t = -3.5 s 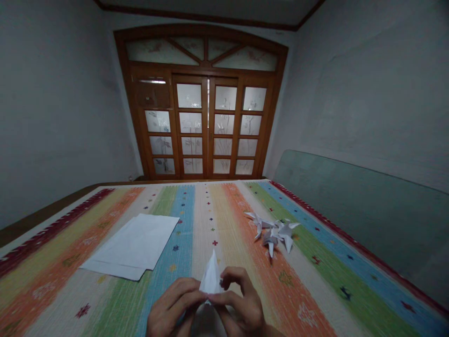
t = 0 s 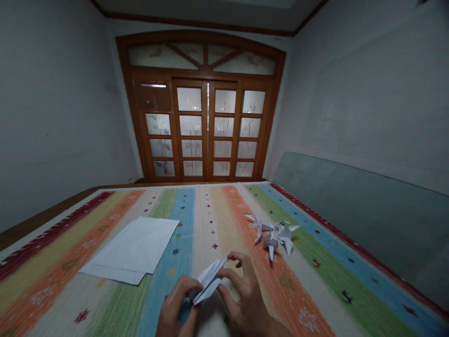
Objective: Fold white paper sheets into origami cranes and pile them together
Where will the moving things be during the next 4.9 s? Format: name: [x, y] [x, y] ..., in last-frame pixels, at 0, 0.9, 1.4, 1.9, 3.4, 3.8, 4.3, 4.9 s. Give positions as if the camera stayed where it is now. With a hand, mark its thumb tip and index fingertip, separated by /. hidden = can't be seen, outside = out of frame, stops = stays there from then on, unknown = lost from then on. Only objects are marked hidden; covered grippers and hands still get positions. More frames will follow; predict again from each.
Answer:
white origami crane: [208, 283] [207, 287] [208, 285] [210, 284] [208, 294] [210, 292] [208, 294] [207, 299]
left hand: [196, 300]/[201, 297] [198, 304]/[202, 309] [193, 304]/[202, 307] [201, 299]/[204, 283] [196, 293]/[203, 299] [201, 294]/[207, 298] [201, 295]/[207, 286] [202, 300]/[204, 307]
right hand: [227, 283]/[218, 277] [214, 307]/[210, 309] [217, 302]/[211, 298] [214, 290]/[212, 288] [214, 296]/[207, 298] [221, 296]/[210, 293] [219, 293]/[207, 290] [221, 298]/[207, 299]

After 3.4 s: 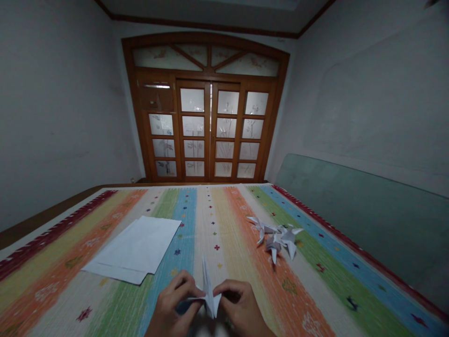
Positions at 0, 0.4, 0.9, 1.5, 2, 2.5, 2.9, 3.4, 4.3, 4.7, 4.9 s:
left hand: [198, 295]/[205, 301] [203, 296]/[208, 300] [203, 297]/[208, 287] [203, 302]/[205, 309] [203, 307]/[206, 309] [210, 307]/[207, 297] [207, 303]/[203, 286] [209, 306]/[212, 289] [208, 317]/[215, 308] [212, 309]/[212, 310] [212, 307]/[212, 307]
right hand: [215, 298]/[209, 300] [223, 298]/[211, 295] [220, 295]/[208, 292] [222, 300]/[208, 301] [226, 304]/[212, 303] [226, 303]/[211, 300] [222, 300]/[210, 288] [219, 300]/[214, 284] [223, 305]/[211, 311] [219, 303]/[212, 309] [220, 305]/[216, 313]

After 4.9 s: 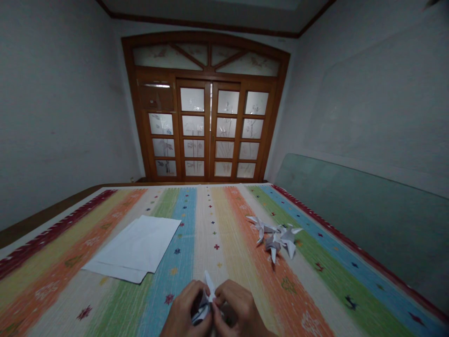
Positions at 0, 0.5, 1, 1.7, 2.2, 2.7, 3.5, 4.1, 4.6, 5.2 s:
white origami crane: [206, 300] [207, 313] [206, 315] [207, 316] [209, 315] [207, 315] [207, 315] [204, 323] [209, 315] [251, 253]
left hand: [212, 306]/[212, 305] [213, 300]/[212, 300] [211, 295]/[209, 302] [210, 293]/[207, 304] [212, 297]/[210, 297] [210, 305]/[205, 309] [198, 304]/[203, 315] [193, 314]/[201, 320] [201, 305]/[206, 306] [175, 265]/[181, 263]
right hand: [219, 304]/[216, 312] [224, 301]/[212, 302] [217, 303]/[208, 302] [217, 300]/[211, 301] [212, 304]/[209, 293] [207, 317]/[203, 312] [206, 308]/[207, 308] [205, 316]/[208, 321] [213, 312]/[215, 317] [253, 239]/[249, 241]

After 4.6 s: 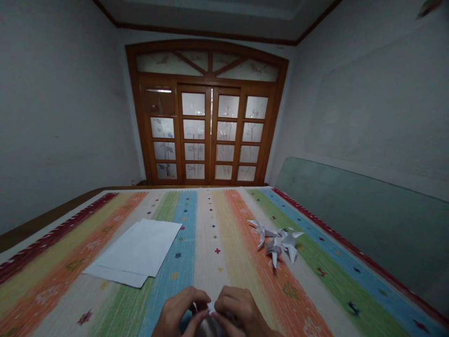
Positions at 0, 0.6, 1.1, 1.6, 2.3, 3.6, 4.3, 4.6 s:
white origami crane: [210, 320] [252, 257] [264, 249] [264, 244] [268, 244] stops
white paper sheet: [138, 247] [138, 247] [138, 247] [138, 247] [137, 246] [194, 250] [215, 278] [215, 279]
left hand: [203, 310]/[208, 311] [176, 269]/[182, 267] [164, 265]/[170, 259] [162, 262]/[168, 256] [160, 261]/[165, 255] [177, 278]/[194, 270] [211, 326]/[214, 325] [205, 294]/[212, 272]
right hand: [214, 317]/[217, 323] [254, 243]/[250, 245] [266, 236]/[262, 235] [271, 236]/[265, 237] [278, 240]/[267, 228] [243, 263]/[235, 259] [219, 298]/[215, 269] [216, 293]/[212, 265]

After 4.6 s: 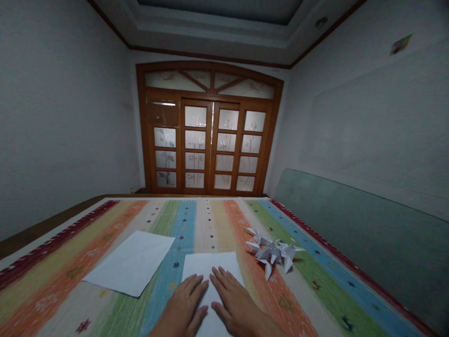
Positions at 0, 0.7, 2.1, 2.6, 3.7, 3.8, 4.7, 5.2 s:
left hand: [202, 309]/[210, 285] [205, 295]/[210, 273] [194, 284]/[192, 259] [194, 284]/[195, 261] [181, 305]/[194, 283] [172, 306]/[192, 284] [181, 303]/[192, 279] [183, 302]/[192, 283]
right hand: [213, 308]/[210, 278] [213, 295]/[209, 269] unknown

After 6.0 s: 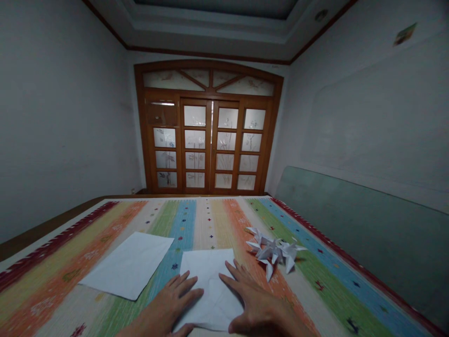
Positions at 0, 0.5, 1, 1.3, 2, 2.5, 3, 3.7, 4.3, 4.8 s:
white paper sheet: [208, 286] [208, 275] [206, 270] [206, 272] [206, 277] [205, 279] [206, 280] stops
left hand: [190, 331]/[204, 294] [190, 306]/[199, 300] [185, 281]/[187, 293] [186, 280]/[187, 271] [184, 284]/[180, 253] [179, 283]/[189, 276] [194, 310]/[206, 284] [189, 300]/[196, 270] [184, 303]/[194, 277] [184, 305]/[194, 285]
right hand: outside/[221, 276] [232, 302]/[217, 285] unknown

